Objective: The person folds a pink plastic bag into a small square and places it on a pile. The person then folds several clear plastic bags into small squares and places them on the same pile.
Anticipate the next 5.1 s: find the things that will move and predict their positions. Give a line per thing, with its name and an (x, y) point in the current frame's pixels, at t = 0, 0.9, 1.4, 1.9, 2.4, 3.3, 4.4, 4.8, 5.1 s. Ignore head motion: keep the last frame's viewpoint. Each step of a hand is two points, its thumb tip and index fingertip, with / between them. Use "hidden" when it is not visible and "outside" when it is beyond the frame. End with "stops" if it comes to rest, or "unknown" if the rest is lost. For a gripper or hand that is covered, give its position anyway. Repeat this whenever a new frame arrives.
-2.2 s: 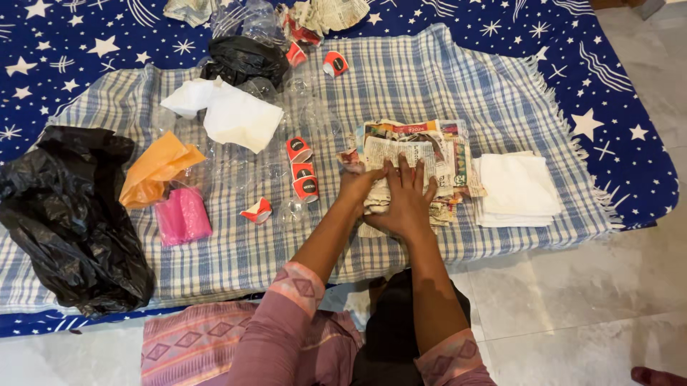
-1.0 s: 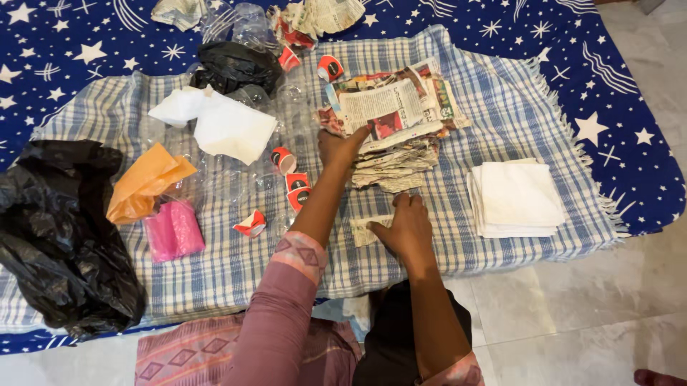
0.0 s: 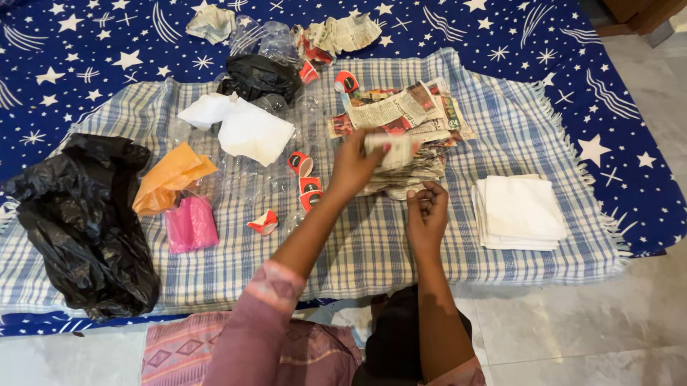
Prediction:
white paper napkin: (255, 133) (255, 133) (251, 136) (259, 242) (288, 268) (295, 271) (297, 271) (313, 269) (340, 248)
left hand: (388, 146)/(381, 131) (261, 176)/(254, 159) (260, 162)/(255, 150) (284, 291)/(271, 263) (275, 279)/(264, 252) (331, 303)/(323, 268) (306, 267)/(302, 239) (296, 260)/(288, 233) (307, 269)/(293, 237)
right hand: (409, 192)/(422, 182) (388, 201)/(400, 187) (373, 213)/(385, 198) (296, 265)/(309, 243) (326, 284)/(336, 261) (334, 265)/(348, 249) (333, 280)/(338, 276) (358, 266)/(359, 258) (389, 246)/(385, 241)

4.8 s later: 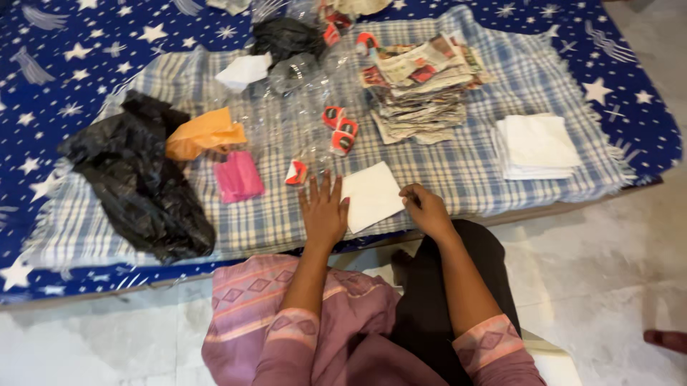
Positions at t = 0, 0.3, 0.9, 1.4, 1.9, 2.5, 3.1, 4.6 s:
white paper napkin: (371, 196) (398, 171) (546, 130) (552, 133) (552, 133) (552, 133) (552, 133) (515, 96)
clear plastic cup: (326, 159) (326, 159) (326, 159) (326, 159) (326, 159) (324, 154) (353, 191) (358, 178)
left hand: (348, 199)/(338, 176) (360, 204)/(344, 177) (366, 208)/(348, 183) (365, 212)/(349, 187) (360, 209)/(347, 187) (339, 204)/(328, 189) (342, 192)/(337, 183) (351, 200)/(350, 183)
right hand: (404, 200)/(404, 194) (433, 178)/(428, 174) (580, 144)/(580, 136) (586, 153)/(589, 147) (498, 141)/(507, 127) (326, 175)/(317, 143) (363, 204)/(361, 184) (517, 80)/(505, 65)

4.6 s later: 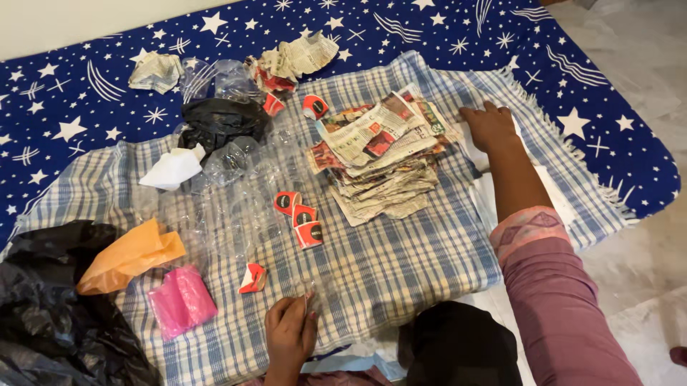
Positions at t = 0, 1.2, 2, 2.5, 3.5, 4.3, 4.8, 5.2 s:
white paper napkin: (480, 142) (529, 219) (532, 215) (510, 289) stops
clear plastic cup: (312, 297) (316, 308) (319, 301) (306, 298) (331, 308) (312, 340) stops
left hand: (312, 312)/(307, 294) (307, 314)/(300, 297) (312, 313)/(303, 298) (297, 314)/(289, 297) (324, 342)/(324, 321) (287, 352)/(313, 336) (295, 374)/(310, 340) (283, 357)/(307, 338)
right hand: (479, 124)/(462, 109) (508, 193)/(513, 171) (478, 204)/(483, 176) (485, 190)/(500, 153) (342, 315)/(337, 286) (322, 350)/(316, 338) (332, 351)/(329, 307) (328, 360)/(321, 313)

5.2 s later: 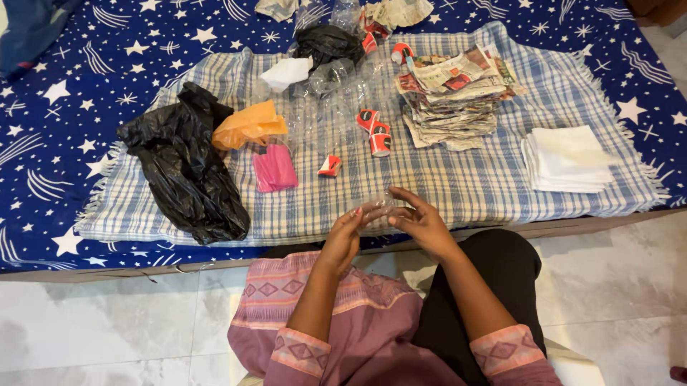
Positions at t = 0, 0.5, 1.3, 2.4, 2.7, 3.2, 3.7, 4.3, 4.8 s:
white paper napkin: (573, 150) (573, 150) (573, 150) (573, 150) (573, 150) (573, 150) (568, 115) (583, 143) (573, 143)
clear plastic cup: (378, 211) (375, 216) (389, 214) (404, 197) (452, 157) (463, 162) stops
left hand: (361, 207)/(378, 204) (355, 204)/(378, 202) (370, 212)/(388, 209) (370, 203)/(375, 199) (351, 198)/(355, 193) (354, 197)/(355, 191) (353, 195)/(352, 189) (362, 194)/(360, 189) (360, 195)/(359, 189)
right hand: (392, 222)/(392, 189) (393, 227)/(389, 194) (397, 231)/(394, 195) (401, 215)/(404, 172) (434, 168)/(463, 135) (454, 160)/(499, 134) (569, 154)/(557, 137) (552, 194)/(556, 173) (564, 172)/(577, 161)

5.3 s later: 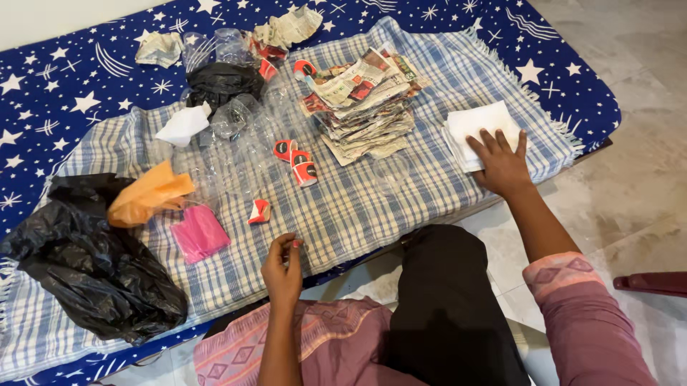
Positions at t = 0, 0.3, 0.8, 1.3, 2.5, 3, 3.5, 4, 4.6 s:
stack of white napkins: (482, 136) (477, 125) (455, 127) (445, 154) (439, 159) (447, 161) stops
clear plastic cup: hidden hidden hidden hidden (269, 178) (269, 178) (270, 180) (300, 236) (318, 257)
left hand: (296, 241)/(293, 236) (296, 241)/(293, 234) (294, 241)/(292, 235) (290, 241)/(288, 234) (293, 239)/(289, 231) (275, 240)/(271, 231) (272, 239)/(269, 231) (305, 244)/(270, 215) (294, 238)/(301, 234)
right hand: (476, 172)/(470, 138) (477, 158)/(472, 124) (463, 146)/(463, 128) (465, 159)/(458, 159) (414, 169)/(419, 143) (406, 154)/(410, 134) (269, 171)/(271, 156) (331, 260)/(323, 241) (324, 266)/(326, 247)

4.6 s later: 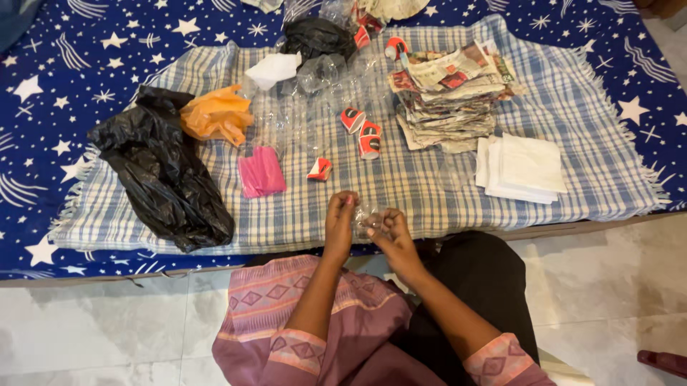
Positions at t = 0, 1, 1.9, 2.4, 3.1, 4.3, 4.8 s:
clear plastic cup: (368, 222) (353, 222) (364, 233) (366, 230) (351, 231) (343, 227) (358, 223)
left hand: (350, 198)/(356, 197) (324, 198)/(340, 205) (347, 202)/(361, 214) (343, 202)/(359, 209) (334, 199)/(344, 205) (327, 197)/(335, 199) (337, 201)/(348, 194)
right hand: (371, 233)/(378, 215) (361, 257)/(357, 235) (356, 264)/(346, 238) (361, 252)/(350, 225) (351, 265)/(342, 241) (358, 262)/(343, 242) (360, 245)/(349, 224)

